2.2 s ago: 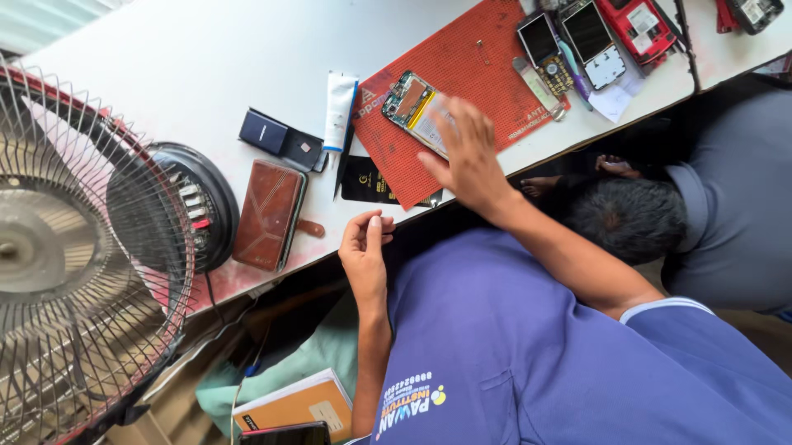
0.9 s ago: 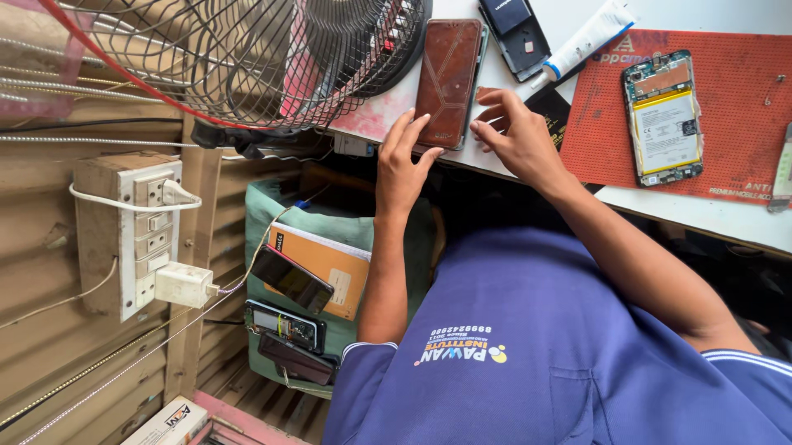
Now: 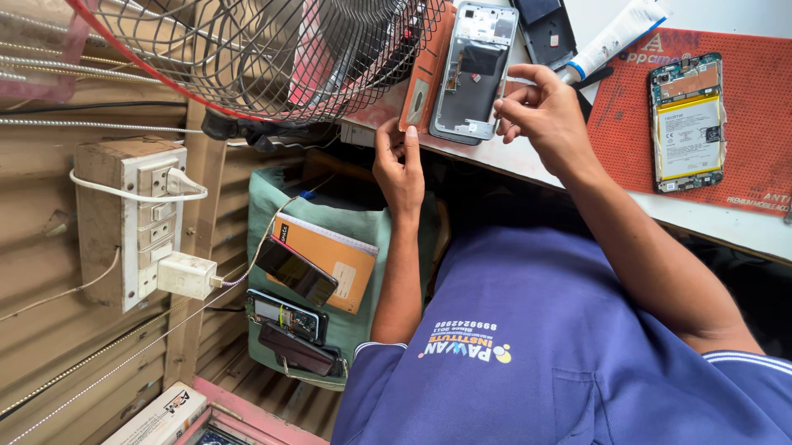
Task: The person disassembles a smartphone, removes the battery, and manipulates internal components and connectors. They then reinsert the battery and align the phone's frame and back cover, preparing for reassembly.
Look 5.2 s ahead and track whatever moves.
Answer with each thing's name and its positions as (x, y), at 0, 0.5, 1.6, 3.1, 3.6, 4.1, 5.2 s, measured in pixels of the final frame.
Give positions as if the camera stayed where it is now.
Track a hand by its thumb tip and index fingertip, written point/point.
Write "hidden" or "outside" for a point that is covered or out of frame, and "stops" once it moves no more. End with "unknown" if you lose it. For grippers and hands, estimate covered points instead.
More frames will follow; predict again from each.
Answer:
green phone mid-frame: (474, 72) (595, 82) (634, 137) (646, 157) (641, 159) (649, 151) (639, 161)
left hand: (410, 119)/(405, 116) (428, 111)/(429, 99) (436, 75)/(431, 81) (604, 149)/(603, 142) (603, 144)/(603, 133) (617, 144)/(618, 131) (610, 161)/(607, 140)
right hand: (493, 96)/(501, 63) (609, 129)/(624, 93) (636, 185)/(663, 146) (652, 193)/(675, 156) (647, 196)/(675, 161) (660, 190)/(689, 157) (645, 198)/(668, 166)

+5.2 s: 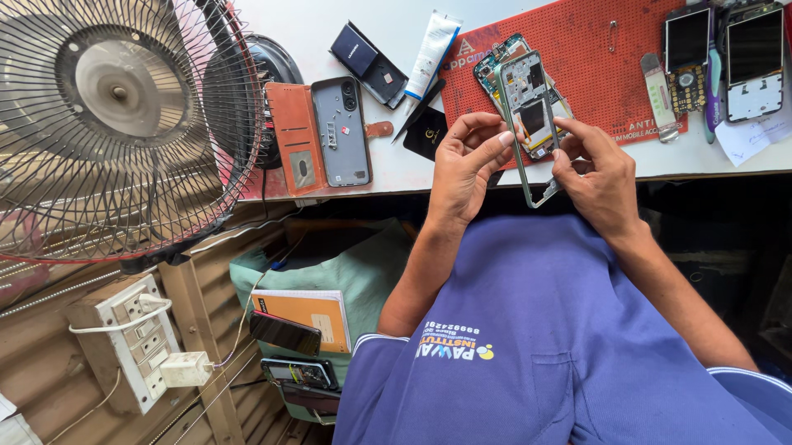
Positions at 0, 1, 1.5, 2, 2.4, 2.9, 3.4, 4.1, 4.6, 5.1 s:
green phone mid-frame: (531, 126) (524, 120) (523, 99) (492, 132) (514, 108) (516, 103) (507, 116) (504, 120) (501, 125) (496, 136)
left hand: (503, 137)/(495, 120) (501, 126)/(499, 109) (504, 98)/(505, 84) (497, 97)/(494, 82) (498, 98)/(483, 79) (499, 99)/(465, 57) (497, 100)/(467, 61) (500, 102)/(469, 62) (498, 109)/(464, 73) (494, 116)/(462, 85)
right hand: (556, 153)/(559, 119) (565, 136)/(569, 102) (553, 102)/(536, 89) (527, 100)/(522, 82) (506, 98)/(504, 82) (510, 94)/(507, 78) (533, 73)/(543, 64) (533, 65)/(538, 56) (514, 111)/(509, 94) (503, 127)/(495, 107)

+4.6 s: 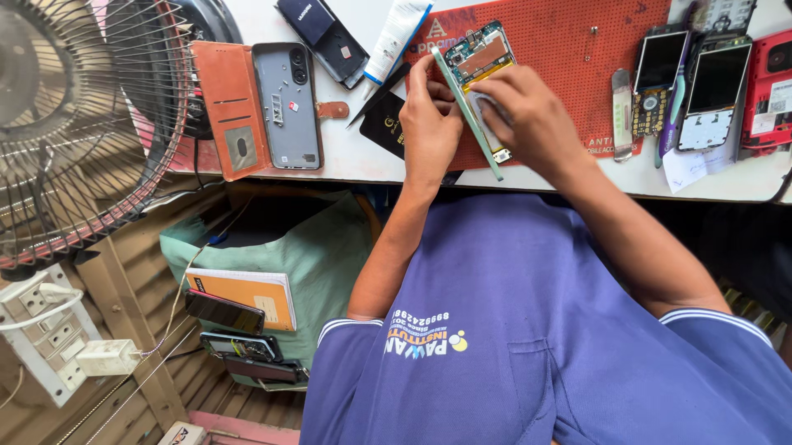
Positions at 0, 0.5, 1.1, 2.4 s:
green phone mid-frame: (467, 114) (461, 126) (468, 131) (482, 126)
left hand: (466, 96)/(435, 51) (460, 104)/(431, 65) (470, 108)/(433, 71) (477, 108)/(446, 64)
right hand: (481, 104)/(478, 86) (468, 119)/(462, 97) (473, 107)/(482, 98) (491, 105)/(486, 84)

